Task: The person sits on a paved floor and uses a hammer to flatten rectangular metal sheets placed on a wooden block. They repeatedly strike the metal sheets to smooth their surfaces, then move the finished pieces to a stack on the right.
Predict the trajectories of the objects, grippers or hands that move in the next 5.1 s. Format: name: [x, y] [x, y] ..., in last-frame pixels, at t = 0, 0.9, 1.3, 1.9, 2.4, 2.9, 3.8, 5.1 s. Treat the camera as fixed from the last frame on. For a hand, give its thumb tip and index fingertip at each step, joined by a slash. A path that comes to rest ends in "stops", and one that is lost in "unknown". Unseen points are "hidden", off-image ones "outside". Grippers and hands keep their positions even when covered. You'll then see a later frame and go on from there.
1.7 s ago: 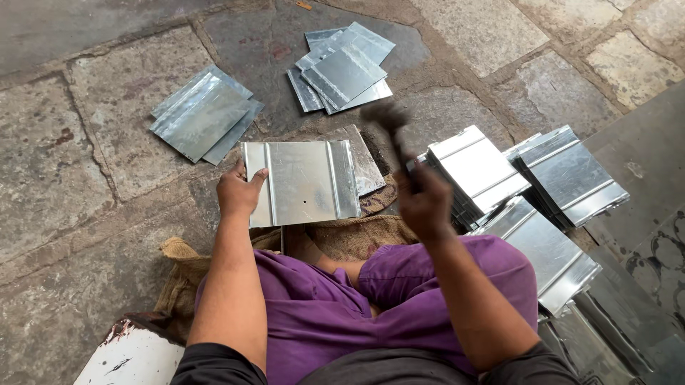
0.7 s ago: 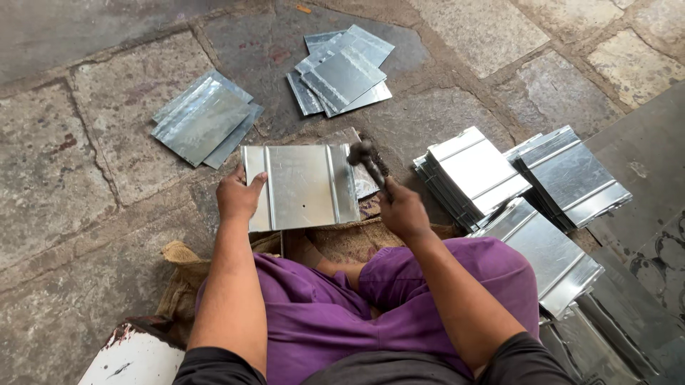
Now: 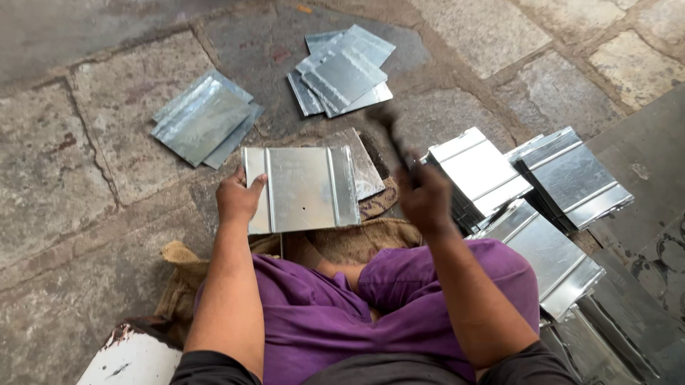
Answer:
hammer: [398, 145] [379, 166] [414, 143] [383, 160] [373, 160] [380, 160] [379, 176] [381, 123]
left hand: [267, 177]/[241, 167] [266, 176]/[247, 169] [266, 175]/[245, 166] [265, 178]/[250, 172] [264, 181]/[244, 171] [256, 176]/[244, 175] [250, 170]/[244, 184] [282, 179]/[250, 161]
right hand: [400, 173]/[405, 160] [382, 180]/[384, 163] [400, 168]/[404, 152] [384, 175]/[388, 159] [378, 174]/[378, 165] [381, 177]/[384, 163] [383, 196]/[387, 184] [397, 154]/[400, 150]

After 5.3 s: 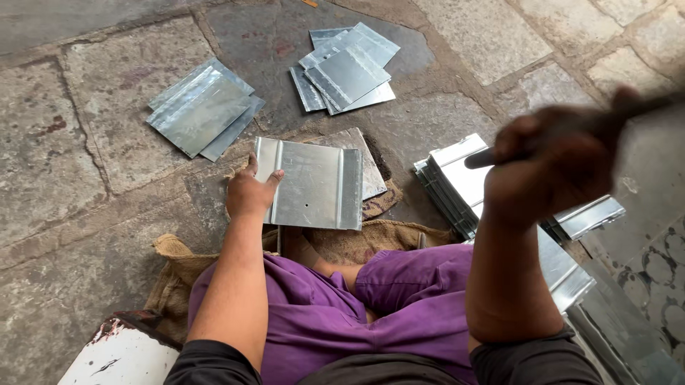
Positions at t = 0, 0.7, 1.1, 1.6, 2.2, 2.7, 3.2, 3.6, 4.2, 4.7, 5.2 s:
hammer: [621, 115] [632, 120] [424, 107] [380, 163] [399, 166] [560, 151] [583, 93] [413, 118] [374, 161] [376, 167] [578, 181]
right hand: [508, 144]/[508, 145] [551, 137]/[556, 115] [421, 149]/[416, 151] [390, 178]/[387, 181] [404, 182]/[402, 180] [444, 177]/[446, 170] [495, 150]/[489, 140] [413, 164]/[413, 165] [382, 187]/[384, 179] [383, 198]/[384, 186] [438, 185]/[439, 177]

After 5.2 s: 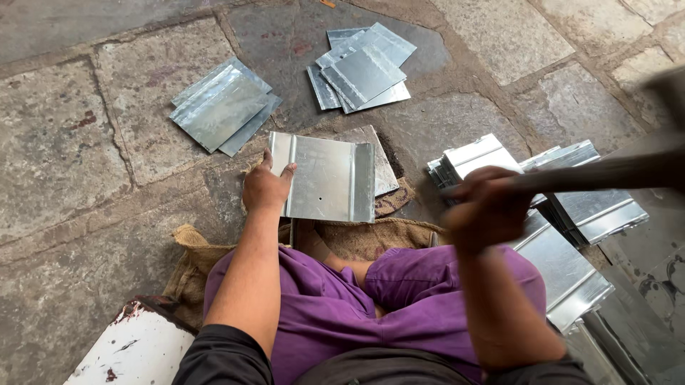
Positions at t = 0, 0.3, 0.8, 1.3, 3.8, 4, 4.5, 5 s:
hammer: [594, 173] [410, 132] [375, 177] [470, 190] [458, 189] [392, 162] [371, 192] [594, 164]
left hand: [296, 166]/[266, 150] [295, 165]/[264, 149] [295, 164]/[264, 147] [295, 163]/[264, 148] [281, 161]/[258, 149] stops
right hand: [451, 177]/[452, 170] [413, 178]/[411, 175] [394, 197]/[393, 193] [439, 196]/[436, 187] [456, 198]/[461, 199] [400, 197]/[400, 199] [388, 212]/[388, 203] [490, 184]/[497, 167]

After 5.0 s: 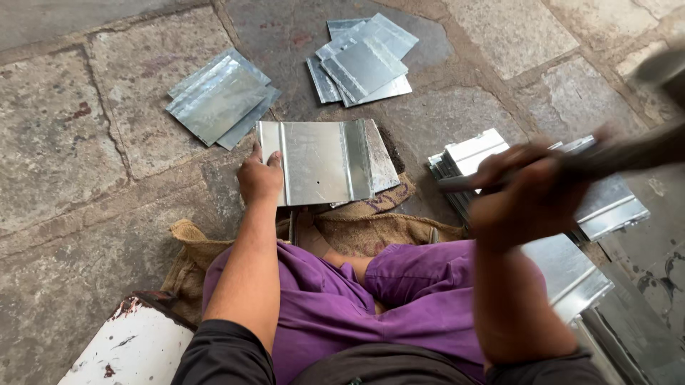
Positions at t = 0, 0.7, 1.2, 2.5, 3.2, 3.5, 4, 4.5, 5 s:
hammer: [599, 163] [459, 178] [589, 167] [582, 200] [512, 205] [436, 126] [377, 183] [399, 186] [581, 231]
left hand: [279, 152]/[255, 141] [281, 152]/[259, 139] [278, 151]/[261, 143] [277, 155]/[268, 162] [271, 154]/[265, 160] stops
right hand: [494, 181]/[501, 164] [403, 192]/[408, 181] [494, 183]/[495, 160] [466, 198]/[475, 175] [446, 198]/[451, 184] [435, 175]/[438, 162] [387, 206]/[390, 196] [392, 209]/[395, 194] [478, 224]/[480, 209]

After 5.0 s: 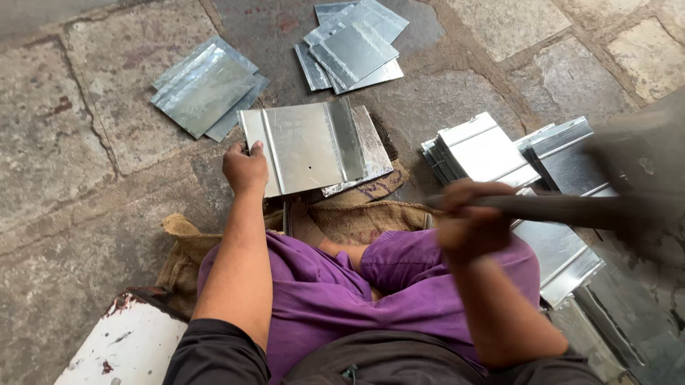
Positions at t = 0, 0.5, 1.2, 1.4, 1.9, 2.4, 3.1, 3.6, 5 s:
ridged metal sheet with a small hole: [301, 149] [300, 150] [299, 146] [301, 145] [300, 146] [299, 149] [304, 160] [311, 160] [305, 165]
hammer: [573, 211] [558, 137] [549, 196] [371, 185] [399, 189] [383, 192] [376, 181] [366, 155] [395, 171]
left hand: [258, 143]/[254, 149] [254, 143]/[251, 150] [254, 142]/[254, 150] [256, 142]/[254, 151] [254, 145]/[254, 153] [255, 146]/[254, 153] [267, 152]/[258, 154] [272, 153]/[258, 154] [268, 158]/[257, 155]
right hand: [469, 208]/[471, 193] [477, 183]/[491, 158] [468, 215]/[470, 191] [383, 209]/[383, 201] [404, 211]/[402, 204] [392, 218]/[393, 207] [388, 207]/[386, 206] [376, 179]/[377, 174] [392, 175]/[392, 171]

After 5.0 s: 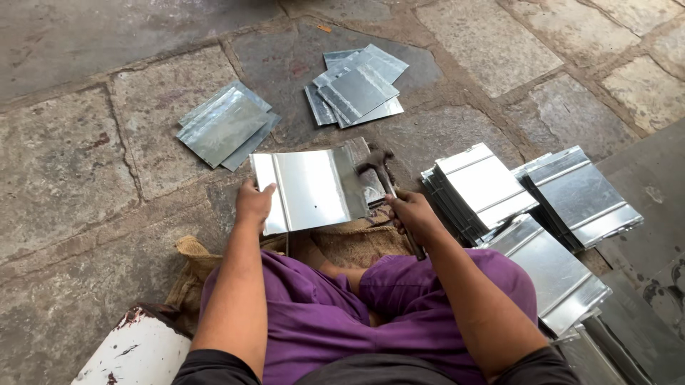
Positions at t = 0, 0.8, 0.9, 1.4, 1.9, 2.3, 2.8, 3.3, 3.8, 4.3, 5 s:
ridged metal sheet with a small hole: [308, 189] [320, 184] [317, 187] [293, 183] [296, 180] [294, 179] [295, 175] [298, 175] [301, 176] [305, 179] [307, 179]
hammer: [391, 195] [441, 190] [433, 189] [375, 201] [550, 210] [384, 191] [360, 211] [389, 211] [525, 257] [538, 229] [509, 266]
left hand: [274, 181]/[264, 179] [259, 188]/[250, 185] [272, 193]/[267, 207] [245, 185]/[238, 192] [271, 173]/[244, 190] [268, 174]/[246, 190] [270, 169]/[244, 181] [272, 169]/[250, 184] [276, 170]/[251, 183] stops
right hand: [388, 197]/[388, 194] [436, 172]/[435, 181] [427, 174]/[426, 182] [369, 198]/[369, 205] [571, 223]/[522, 190] [396, 195]/[388, 216] [368, 214]/[369, 225] [375, 216]/[372, 227] [475, 232]/[443, 219] [516, 223]/[480, 216] [450, 229]/[422, 217]

